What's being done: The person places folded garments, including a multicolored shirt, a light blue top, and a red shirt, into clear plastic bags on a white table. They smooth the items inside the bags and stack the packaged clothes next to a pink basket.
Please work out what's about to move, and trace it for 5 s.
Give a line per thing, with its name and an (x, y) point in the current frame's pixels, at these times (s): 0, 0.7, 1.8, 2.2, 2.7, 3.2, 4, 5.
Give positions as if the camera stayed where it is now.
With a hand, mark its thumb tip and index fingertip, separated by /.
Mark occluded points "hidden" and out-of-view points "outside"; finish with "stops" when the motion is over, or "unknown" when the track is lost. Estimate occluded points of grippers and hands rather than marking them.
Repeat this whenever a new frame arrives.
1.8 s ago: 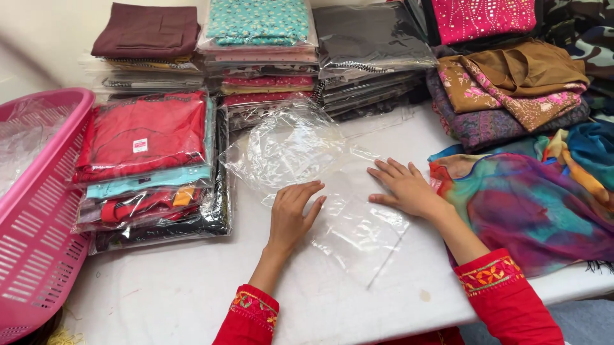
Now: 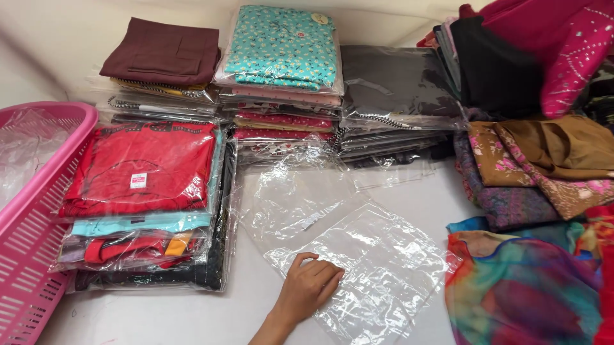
pink sequined top: (561, 43) (500, 309) (370, 294) (371, 278) (385, 306) (384, 304) (394, 298) outside
clear plastic bag: (341, 244) (322, 239) (322, 239) (322, 239) (322, 239) (322, 239) (321, 250) (324, 241)
left hand: (340, 275)/(338, 273) outside/(500, 328) (328, 255)/(303, 239) (318, 268)/(294, 242) outside (323, 256)/(304, 232) (341, 260)/(333, 250) (358, 277)/(365, 265)
right hand: (599, 227)/(587, 227) (550, 220)/(517, 209) (391, 231)/(405, 222) (403, 226)/(411, 219) (405, 230)/(408, 215) (396, 236)/(407, 229) (397, 244)/(399, 217) (461, 294)/(451, 264)

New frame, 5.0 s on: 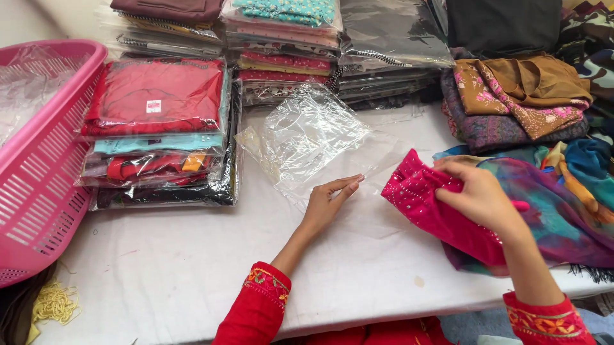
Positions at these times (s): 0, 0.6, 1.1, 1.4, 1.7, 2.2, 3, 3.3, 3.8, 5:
pink sequined top: (443, 209) (420, 226) (402, 202) (380, 194) (363, 185) (324, 154) (340, 174) (341, 175) (331, 168) (342, 168)
clear plastic bag: (326, 161) (326, 164) (328, 168) (330, 164) (334, 169) (348, 174) (368, 199) (370, 200) (368, 197) (378, 197)
left hand: (355, 185)/(361, 180) (364, 196)/(369, 187) (365, 201)/(369, 190) (366, 201)/(370, 188) (370, 202)/(375, 189) (374, 204)/(378, 192) (381, 210)/(383, 193) (383, 216)/(386, 200) (386, 216)/(388, 204) (320, 195)/(316, 181)
right hand: (440, 190)/(432, 169) (395, 237)/(377, 210) (363, 206)/(365, 184) (361, 201)/(352, 176) (358, 212)/(349, 192) (303, 182)/(296, 158) (306, 211)/(290, 193) (319, 199)/(310, 177) (316, 188)/(304, 165) (431, 253)/(417, 234)

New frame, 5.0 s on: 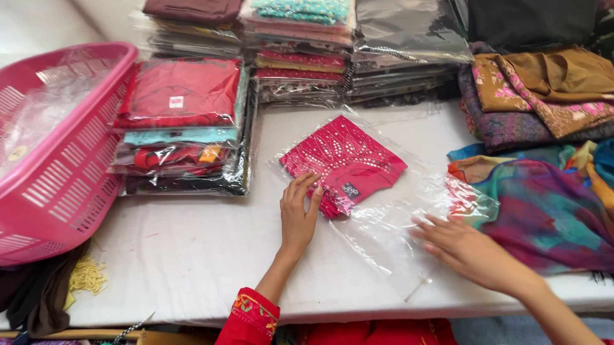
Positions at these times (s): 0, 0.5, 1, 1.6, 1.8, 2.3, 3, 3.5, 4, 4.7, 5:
pink sequined top: (342, 165) (344, 167) (343, 166) (339, 166) (345, 163) (346, 166) (338, 164) (341, 156) (344, 152) (359, 197) (353, 193)
clear plastic bag: (379, 195) (379, 196) (375, 195) (374, 197) (380, 196) (378, 195) (360, 204) (361, 195) (349, 172) (361, 202) (355, 201)
left hand: (320, 190)/(318, 177) (321, 192)/(318, 178) (319, 193)/(316, 182) (321, 196)/(318, 186) (330, 205)/(317, 182) (322, 199)/(295, 174) (302, 202)/(274, 175) (301, 214)/(276, 198) (287, 187)/(264, 167) (298, 253)/(301, 233) (277, 238)/(261, 219)
right hand: (426, 251)/(415, 232) (354, 238)/(340, 211) (350, 221)/(342, 189) (361, 207)/(355, 178) (365, 193)/(362, 167) (359, 227)/(350, 197) (437, 245)/(432, 242) (410, 185)/(414, 188) (424, 160)/(421, 155) (452, 233)/(450, 232) (451, 208)/(440, 208)

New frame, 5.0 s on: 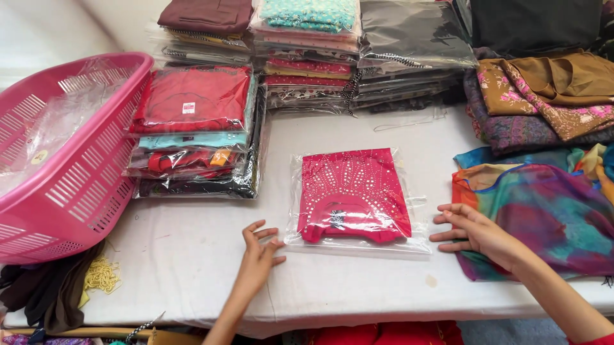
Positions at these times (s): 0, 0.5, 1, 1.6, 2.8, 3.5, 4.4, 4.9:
pink sequined top: (352, 196) (354, 191) (359, 201) (358, 198) (368, 207) (364, 205) (210, 106) (212, 110)
clear plastic bag: (354, 203) (355, 197) (359, 204) (359, 203) (368, 211) (363, 208) (206, 109) (209, 113)
left hand: (277, 239)/(262, 220) (299, 209)/(293, 208) (307, 221)/(289, 206) (310, 201)/(294, 189) (307, 198)/(290, 182) (306, 197)/(286, 170) (194, 101)/(173, 86) (197, 100)/(175, 79)
right hand: (448, 210)/(438, 210) (418, 214)/(418, 199) (424, 233)/(422, 210) (424, 214)/(428, 195) (433, 206)/(440, 187) (422, 202)/(430, 182) (250, 101)/(262, 88) (212, 115)/(213, 80)

